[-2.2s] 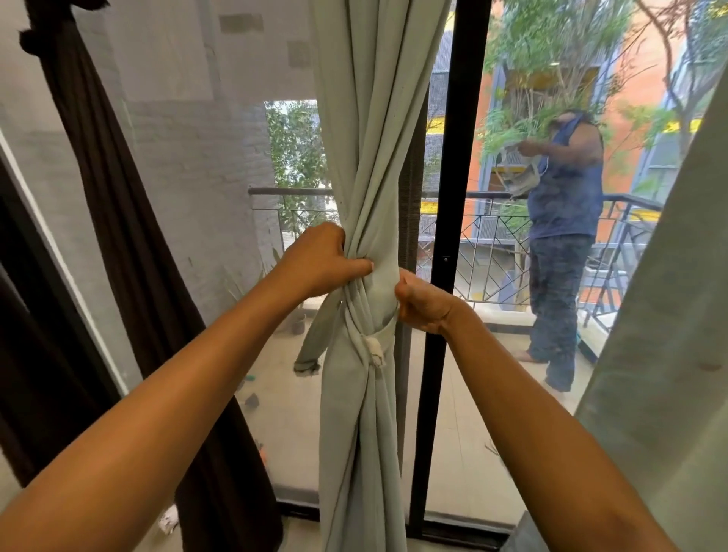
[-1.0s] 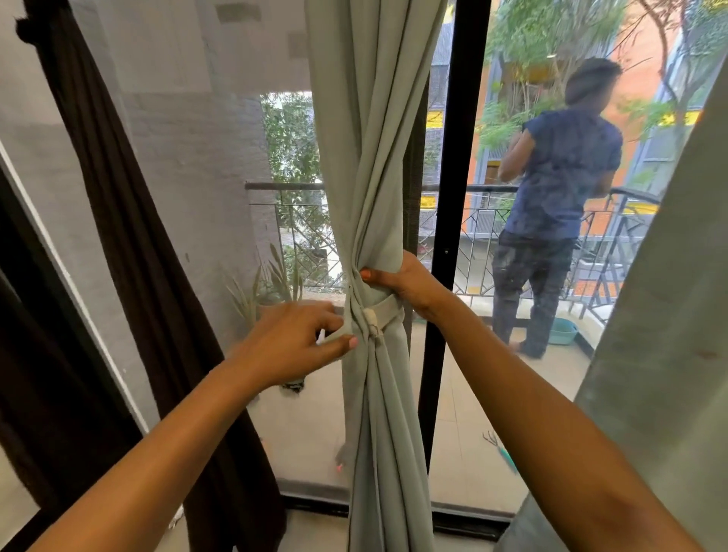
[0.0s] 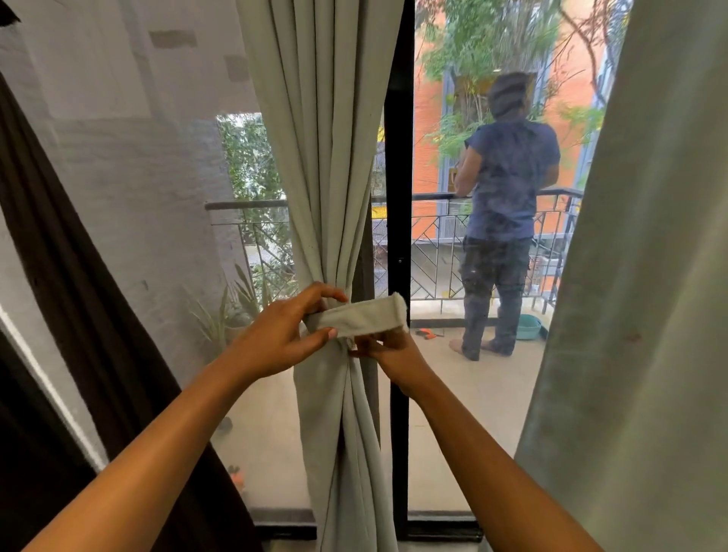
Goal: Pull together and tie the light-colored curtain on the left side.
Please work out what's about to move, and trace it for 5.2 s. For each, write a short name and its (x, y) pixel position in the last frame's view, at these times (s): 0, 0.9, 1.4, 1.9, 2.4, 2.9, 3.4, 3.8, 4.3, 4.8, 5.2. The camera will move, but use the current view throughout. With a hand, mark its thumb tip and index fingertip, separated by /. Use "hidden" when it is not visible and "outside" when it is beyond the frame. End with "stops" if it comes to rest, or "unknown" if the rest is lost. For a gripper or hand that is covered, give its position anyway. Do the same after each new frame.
light grey-green curtain: (332, 262) (326, 244) (326, 242) (327, 250) (330, 250) (331, 254) (368, 230) (332, 240) (334, 250) (332, 247) (322, 237)
grey-green fabric tieback: (355, 318) (371, 301) (375, 300) (371, 300) (331, 314) (333, 318) (322, 288) (317, 303) (339, 307) (341, 307) (350, 302)
left hand: (340, 331)/(348, 300) (360, 304)/(352, 299) (364, 300)/(359, 293) (363, 310)/(360, 302) (302, 294)/(314, 269) (301, 291)/(319, 281) (241, 291)/(236, 304) (301, 320)/(296, 324) (347, 321)/(347, 324) (360, 267)/(306, 221) (332, 274)/(335, 246)
right hand: (359, 340)/(356, 318) (358, 336)/(358, 330) (396, 302)/(419, 289) (393, 279)/(394, 271) (338, 276)/(332, 259) (352, 245)/(338, 246) (353, 251)/(369, 236) (312, 263)/(336, 235) (331, 351)/(340, 292) (340, 311)/(336, 303) (379, 295)/(366, 289)

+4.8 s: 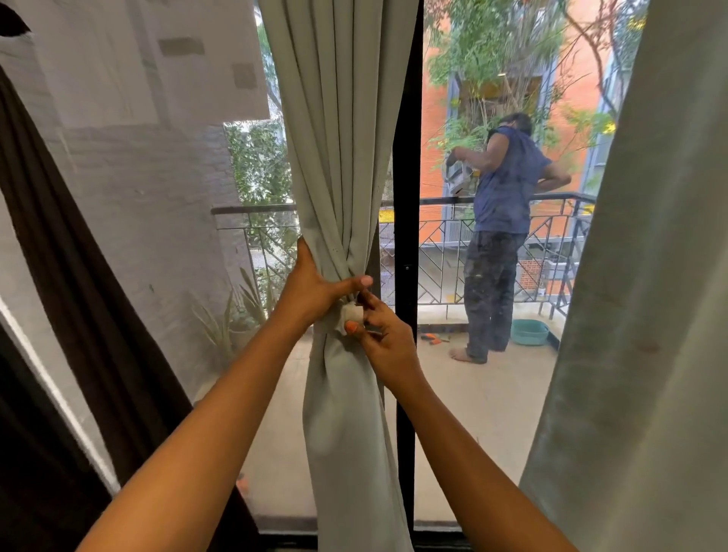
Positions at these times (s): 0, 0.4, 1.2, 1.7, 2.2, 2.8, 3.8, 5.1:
light grey-green curtain: (340, 256) (330, 246) (325, 240) (310, 247) (316, 241) (318, 239) (332, 222) (364, 253)
grey-green fabric tieback: (349, 318) (358, 312) (347, 319) (335, 332) (351, 322) (351, 315) (344, 308) (359, 306)
left hand: (368, 277)/(314, 230) (340, 283)/(343, 255) (345, 325)/(346, 305) (329, 334)/(328, 322) (349, 307)/(340, 303) (351, 288)/(345, 289) (336, 290)/(357, 287) (365, 333)/(373, 331)
right hand: (348, 322)/(343, 313) (388, 305)/(375, 299) (346, 326)/(343, 325) (342, 330)/(341, 328) (355, 324)/(358, 321) (346, 321)/(349, 315) (338, 317)/(343, 312) (363, 312)/(365, 319)

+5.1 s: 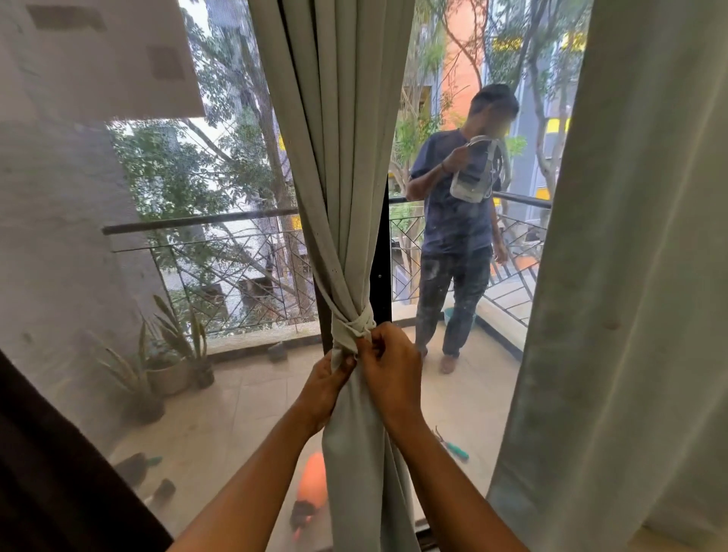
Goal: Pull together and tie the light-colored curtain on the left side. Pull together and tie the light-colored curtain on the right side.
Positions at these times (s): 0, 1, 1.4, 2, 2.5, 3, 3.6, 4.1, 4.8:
light grey-green curtain: (347, 267) outside outside outside outside outside outside outside outside
light grey-green curtain: (631, 279) (631, 279) (631, 279) (631, 279) (631, 279) (631, 279) (631, 279) outside outside
left hand: (363, 357)/(364, 351) outside outside outside outside outside outside (671, 176)/(631, 173) outside
right hand: (362, 335)/(366, 342) outside (328, 13)/(327, 6) outside unknown

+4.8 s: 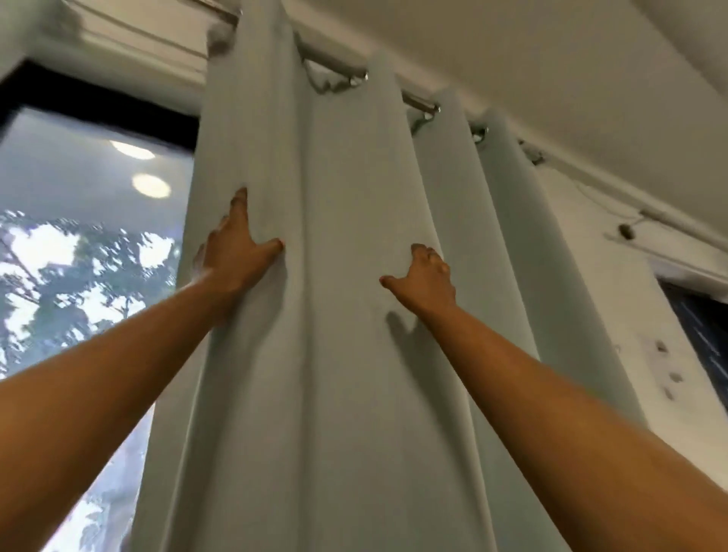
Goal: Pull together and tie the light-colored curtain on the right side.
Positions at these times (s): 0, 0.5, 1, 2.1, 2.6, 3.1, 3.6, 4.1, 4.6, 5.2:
light grey-green curtain: (375, 330) (382, 283) (434, 286) (361, 276) (391, 289) (373, 286) (307, 263) (329, 304) (324, 273) (357, 288)
left hand: (279, 238)/(240, 183) (320, 183)/(322, 163) (390, 199)/(396, 189) (375, 149)/(340, 158) (396, 205)/(352, 164) (372, 206)/(350, 171) (315, 160)/(308, 163) (312, 211)/(305, 182) (314, 153)/(305, 132) (366, 172)/(378, 169)
right hand: (382, 277)/(418, 244) (406, 203)/(419, 174) (421, 185)/(414, 184) (365, 188)/(356, 182) (451, 217)/(494, 203) (469, 195)/(466, 187) (339, 169)/(328, 156) (359, 212)/(387, 177) (369, 167)/(393, 144) (365, 174)/(356, 164)

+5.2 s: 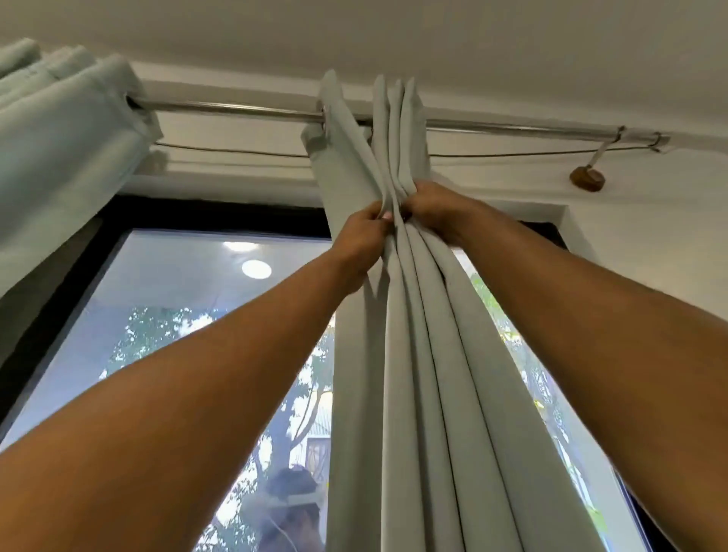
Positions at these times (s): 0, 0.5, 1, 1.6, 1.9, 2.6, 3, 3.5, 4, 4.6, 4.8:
light grey-green curtain: (415, 353) (391, 396) (374, 463) outside outside outside outside outside outside outside outside
left hand: (392, 212)/(408, 206) (293, 358)/(248, 365) (242, 397)/(239, 379) (248, 542)/(262, 482) (301, 501)/(292, 479) (334, 490)/(335, 486) (353, 510)/(361, 496) (395, 491)/(393, 503) (436, 492)/(439, 505) (459, 465)/(473, 473) (485, 461)/(473, 474)
right hand: (393, 216)/(383, 208) (295, 282)/(332, 222) (336, 348)/(362, 261) outside/(273, 507) outside/(275, 529) (408, 483)/(408, 443) outside/(361, 487) (458, 465)/(512, 417) (503, 470)/(490, 441) (477, 526)/(460, 411) (470, 545)/(437, 449)

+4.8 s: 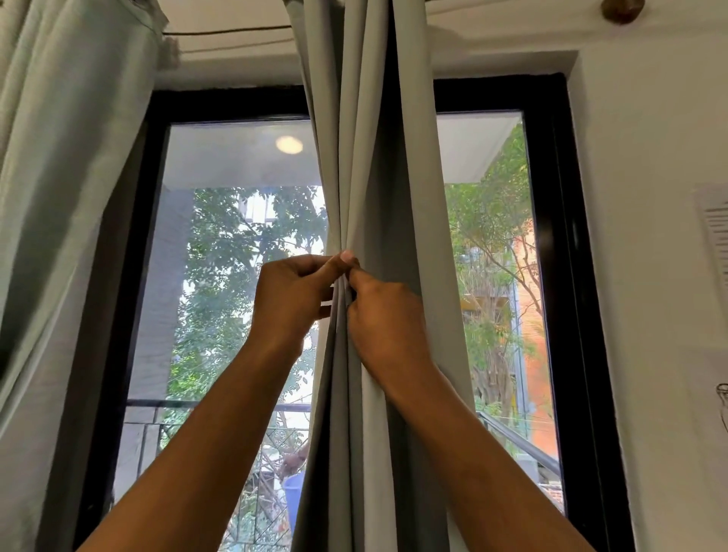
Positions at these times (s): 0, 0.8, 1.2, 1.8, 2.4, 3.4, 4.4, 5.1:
light grey-green curtain: (381, 307) (372, 305) (371, 304) (372, 307) (374, 303) (356, 304) (362, 291) (333, 280)
left hand: (348, 255)/(349, 262) (346, 261)/(339, 263) (347, 255)/(347, 266) (359, 272)/(353, 278) (368, 262)/(366, 269) (336, 256)/(330, 271) (317, 245)/(313, 262) (339, 239)/(329, 257)
right hand: (345, 288)/(344, 256) (409, 264)/(413, 249) (356, 272)/(346, 258) (387, 268)/(392, 281) (384, 275)/(381, 247) (394, 300)/(397, 307) (433, 263)/(426, 270) (343, 264)/(349, 255)

